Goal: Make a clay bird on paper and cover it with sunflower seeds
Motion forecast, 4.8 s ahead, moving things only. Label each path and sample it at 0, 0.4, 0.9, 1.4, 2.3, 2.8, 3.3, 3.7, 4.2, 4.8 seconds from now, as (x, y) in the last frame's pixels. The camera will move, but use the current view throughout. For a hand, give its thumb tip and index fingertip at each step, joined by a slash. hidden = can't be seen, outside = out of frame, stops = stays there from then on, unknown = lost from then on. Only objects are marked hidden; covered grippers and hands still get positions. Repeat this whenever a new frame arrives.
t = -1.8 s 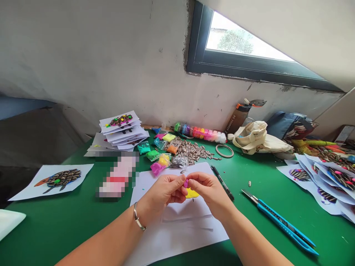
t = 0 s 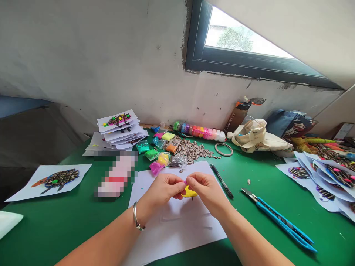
small piece of pink clay: (185, 182) (185, 181) (186, 181) (185, 181) (184, 182) (183, 185) (181, 186) (182, 185) (172, 198) (174, 196)
left hand: (191, 183)/(188, 190) (192, 181)/(187, 190) (190, 180)/(187, 187) (189, 183)/(187, 188) (187, 183)/(185, 189) (185, 183)/(182, 191) (185, 183)/(182, 189) (184, 183)/(181, 189) (169, 187)/(170, 193) (168, 192)/(171, 195)
right hand: (187, 178)/(189, 188) (186, 180)/(185, 185) (187, 178)/(188, 183) (186, 179)/(187, 185) (183, 182)/(185, 187) (183, 180)/(183, 188) (182, 181)/(183, 186) (183, 180)/(183, 186) (176, 195)/(172, 200) (181, 195)/(177, 195)

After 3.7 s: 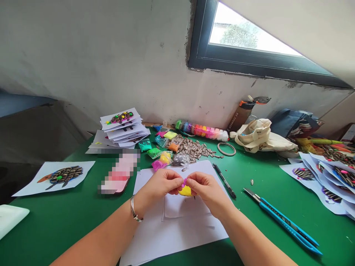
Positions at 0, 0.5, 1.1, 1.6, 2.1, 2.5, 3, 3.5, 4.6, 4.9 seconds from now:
small piece of pink clay: (184, 183) (175, 196) (176, 194) (179, 195) (178, 193) (174, 192) (173, 193) (174, 196) stops
left hand: (187, 181)/(184, 188) (172, 186)/(172, 192) (171, 190)/(173, 194) (171, 185)/(172, 192) (170, 186)/(169, 194) (169, 185)/(168, 192) (170, 185)/(169, 193) (170, 186)/(173, 193) (171, 189)/(176, 190) (171, 188)/(175, 188)
right hand: (186, 179)/(185, 185) (178, 193)/(174, 199) (183, 193)/(179, 193) (183, 188)/(178, 190) (183, 190)/(179, 192) (180, 189)/(175, 192) (179, 191)/(174, 195) (187, 196)/(178, 199) (180, 201)/(175, 196) (184, 198)/(177, 191)

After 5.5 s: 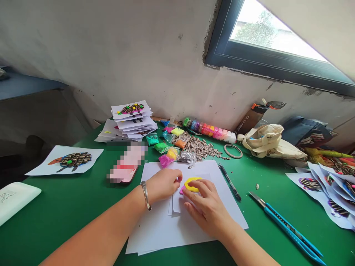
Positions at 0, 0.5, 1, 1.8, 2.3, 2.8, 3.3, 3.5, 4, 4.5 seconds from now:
right hand: (189, 201)/(182, 193) (187, 205)/(180, 199) (190, 199)/(183, 194) (193, 195)/(186, 190) (193, 195)/(185, 189) (192, 195)/(185, 188) (192, 196)/(185, 187) (190, 196)/(184, 187) (189, 196)/(184, 183) (185, 195)/(185, 184)

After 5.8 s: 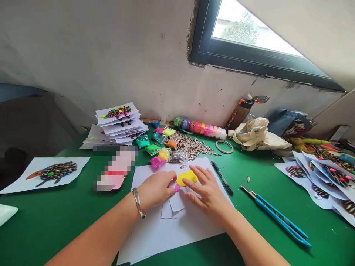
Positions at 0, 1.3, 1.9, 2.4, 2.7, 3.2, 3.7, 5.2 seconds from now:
right hand: (187, 194)/(181, 184) (184, 200)/(180, 195) (183, 201)/(178, 198) (184, 200)/(177, 196) (184, 198)/(177, 192) (182, 203)/(175, 192) (180, 206)/(175, 197) (180, 201)/(176, 185)

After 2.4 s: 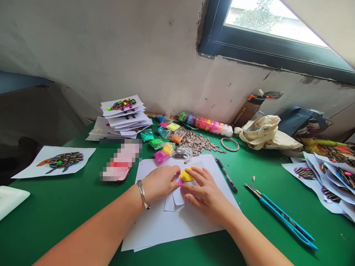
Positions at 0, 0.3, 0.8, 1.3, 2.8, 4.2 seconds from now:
right hand: (187, 194)/(181, 190) (187, 192)/(180, 186) (185, 196)/(179, 186) (183, 200)/(178, 191) (183, 194)/(179, 179) (185, 196)/(180, 184)

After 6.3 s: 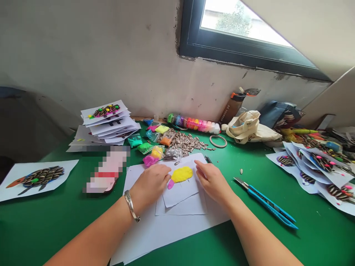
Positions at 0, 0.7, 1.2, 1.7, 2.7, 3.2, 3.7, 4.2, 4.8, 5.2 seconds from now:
small paper sheet with yellow clay bird body: (182, 180) (174, 188) stops
left hand: (169, 174)/(171, 177) (166, 178)/(171, 179) (166, 178)/(167, 185) (167, 178)/(169, 184) (165, 177)/(172, 177) (165, 178)/(170, 181) (165, 178)/(171, 181) (166, 178)/(172, 178) (164, 178)/(171, 176) (166, 176)/(171, 175)
right hand: (199, 171)/(193, 162) (179, 199)/(170, 189) (177, 203)/(171, 189) (177, 205)/(170, 187) (168, 198)/(166, 184) (167, 199)/(164, 182) (168, 199)/(165, 180) (170, 193)/(170, 176) (181, 187)/(178, 171) (183, 183)/(181, 178)

